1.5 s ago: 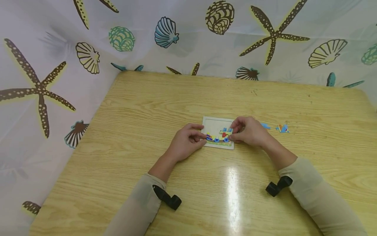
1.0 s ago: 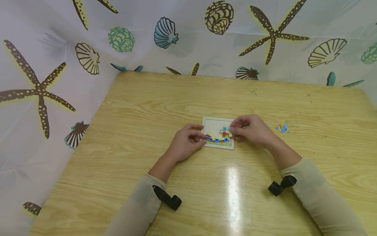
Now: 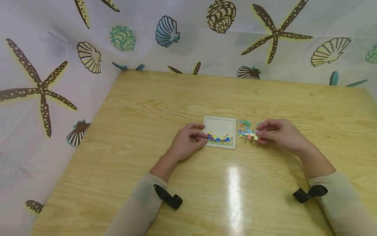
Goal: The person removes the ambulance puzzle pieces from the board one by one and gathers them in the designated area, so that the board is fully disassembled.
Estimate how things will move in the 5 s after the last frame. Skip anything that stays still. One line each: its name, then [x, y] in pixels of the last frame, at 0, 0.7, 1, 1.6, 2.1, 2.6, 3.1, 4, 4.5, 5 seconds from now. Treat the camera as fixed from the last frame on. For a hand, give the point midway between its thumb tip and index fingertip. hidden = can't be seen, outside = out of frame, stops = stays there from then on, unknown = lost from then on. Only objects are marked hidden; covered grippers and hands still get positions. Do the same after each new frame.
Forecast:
yellow puzzle piece with red emblem and blue windows: [251, 136] [273, 137] [281, 138] stops
right hand: [240, 131] [260, 132] [266, 134] [265, 132] [246, 130] [228, 131] [213, 130] [198, 135] stops

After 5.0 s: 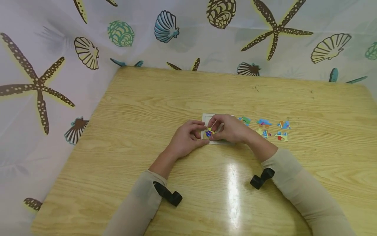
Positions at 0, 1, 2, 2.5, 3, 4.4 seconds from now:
yellow puzzle piece with blue and red stripes: [210, 134] [224, 136] [245, 140] [245, 143] [244, 144] hidden
right hand: [197, 132] [211, 130] [232, 136] [230, 139] [220, 135] [208, 136]

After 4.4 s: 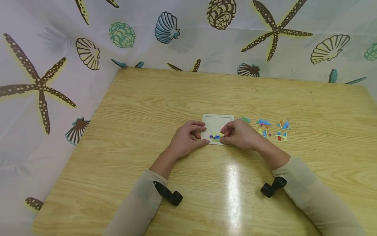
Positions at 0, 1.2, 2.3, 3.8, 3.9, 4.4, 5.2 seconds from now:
yellow puzzle piece with blue wheel and striped tab: [217, 137] [217, 138] [219, 135] [235, 142] [238, 142] [257, 144] [262, 146]
right hand: [208, 136] [207, 135] [211, 133] [226, 133] [229, 135] [245, 136] [250, 140]

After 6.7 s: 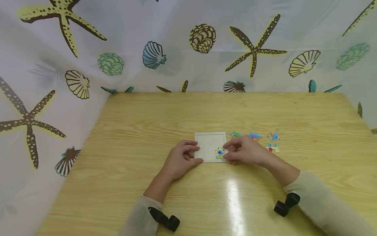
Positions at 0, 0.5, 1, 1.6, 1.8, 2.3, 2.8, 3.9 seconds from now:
yellow corner puzzle piece with blue wheel: [220, 153] [220, 152] [219, 152] [217, 153] [221, 153] [240, 152] [253, 155] [276, 160]
right hand: [211, 150] [209, 153] [209, 152] [208, 148] [212, 148] [228, 147] [239, 149] [257, 151]

